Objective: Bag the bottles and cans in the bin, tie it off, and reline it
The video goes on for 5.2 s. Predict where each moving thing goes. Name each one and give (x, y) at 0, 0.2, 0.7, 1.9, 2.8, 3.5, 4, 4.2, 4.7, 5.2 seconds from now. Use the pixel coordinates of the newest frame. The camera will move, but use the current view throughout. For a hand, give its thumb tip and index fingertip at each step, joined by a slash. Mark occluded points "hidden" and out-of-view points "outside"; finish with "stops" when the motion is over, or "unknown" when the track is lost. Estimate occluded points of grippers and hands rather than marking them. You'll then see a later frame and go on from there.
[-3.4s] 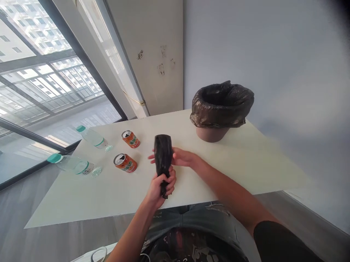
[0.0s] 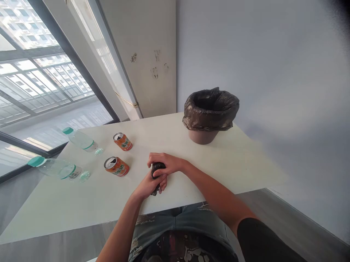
spare black trash bag: (157, 173) (157, 169) (167, 166) (233, 158) (235, 164) (232, 167) stops
mauve plastic waste bin: (206, 125) (206, 125) (206, 125) (206, 125) (206, 125) (206, 125) (200, 126) (182, 134) (158, 143) (158, 143)
black bin liner: (211, 110) (211, 110) (211, 110) (211, 110) (211, 110) (211, 110) (203, 112) (183, 121) (155, 133) (155, 133)
clear bottle with teal cap: (60, 170) (60, 170) (60, 170) (60, 170) (60, 170) (69, 167) (69, 168) (69, 167) (68, 167) outside
left hand: (168, 173)/(161, 181) (165, 169)/(160, 178) (161, 171)/(162, 174) (162, 175)/(164, 179) (85, 166)/(44, 178) (89, 169)/(72, 175) (88, 169)/(73, 174) (89, 169)/(74, 174) (87, 169)/(74, 174) (65, 153)/(28, 150)
right hand: (153, 174)/(152, 170) (152, 167)/(155, 167) (167, 157)/(163, 162) (225, 161)/(229, 152) (232, 162)/(235, 159) (227, 149)/(234, 140) (200, 119)/(205, 120) (179, 132)/(184, 132) (200, 124)/(197, 124) (179, 131)/(181, 134)

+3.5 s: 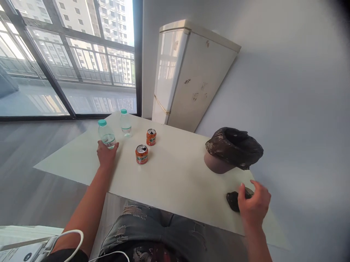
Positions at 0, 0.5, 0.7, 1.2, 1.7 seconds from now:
mauve plastic waste bin: (225, 155) (221, 154) (205, 153) (182, 151) (182, 151)
black bin liner: (234, 148) (230, 144) (213, 144) (187, 142) (187, 142)
clear bottle with teal cap: (107, 135) (107, 135) (108, 135) (107, 134) (95, 111)
left hand: (119, 144)/(106, 142) (119, 144)/(107, 142) (119, 143)/(107, 142) (118, 143)/(108, 142) (134, 127)/(117, 115)
right hand: (241, 184)/(250, 179) (227, 149)/(230, 151) (209, 151)/(211, 152) (229, 152)/(225, 151) (200, 149)/(200, 152)

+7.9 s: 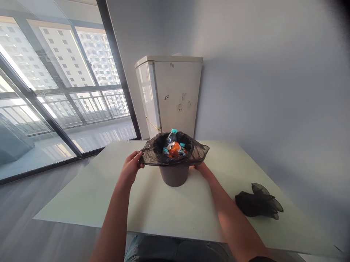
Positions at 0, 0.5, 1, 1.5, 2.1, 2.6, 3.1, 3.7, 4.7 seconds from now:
black bin liner: (174, 153) (174, 153) (174, 147) (173, 140) (175, 138) (172, 140) (174, 146) (172, 148) (171, 145)
left hand: (144, 152)/(142, 157) (142, 143)/(141, 147) (150, 119)/(156, 119) (141, 116)/(138, 116) (173, 129)/(173, 131) (178, 134)/(179, 134) (176, 136)/(179, 139) (176, 138)/(170, 147) (158, 134)/(158, 137)

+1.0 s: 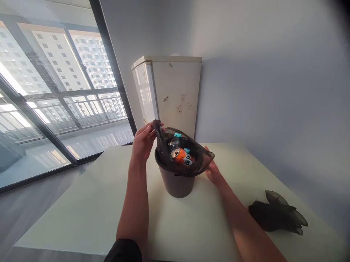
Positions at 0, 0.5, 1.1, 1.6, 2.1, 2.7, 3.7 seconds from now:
black bin liner: (181, 154) (179, 146) (182, 145) (179, 148) (181, 154) (179, 156) (176, 152)
left hand: (151, 124)/(158, 123) (142, 120)/(138, 120) (180, 135)/(179, 137) (185, 141)/(186, 140) (182, 141)/(186, 145) (183, 144)/(176, 155) (161, 139)/(161, 142)

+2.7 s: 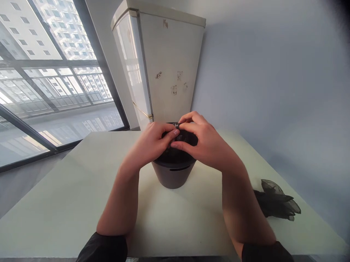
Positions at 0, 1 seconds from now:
black bin liner: (175, 148) (170, 141)
left hand: (181, 131)/(171, 147) (150, 125)/(151, 129)
right hand: (175, 140)/(176, 137) (197, 131)/(208, 141)

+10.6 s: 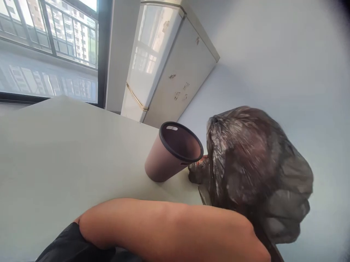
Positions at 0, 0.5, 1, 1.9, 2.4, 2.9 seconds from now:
spare black trash bag: hidden (187, 140) (177, 139) (179, 144) (163, 148) (160, 143)

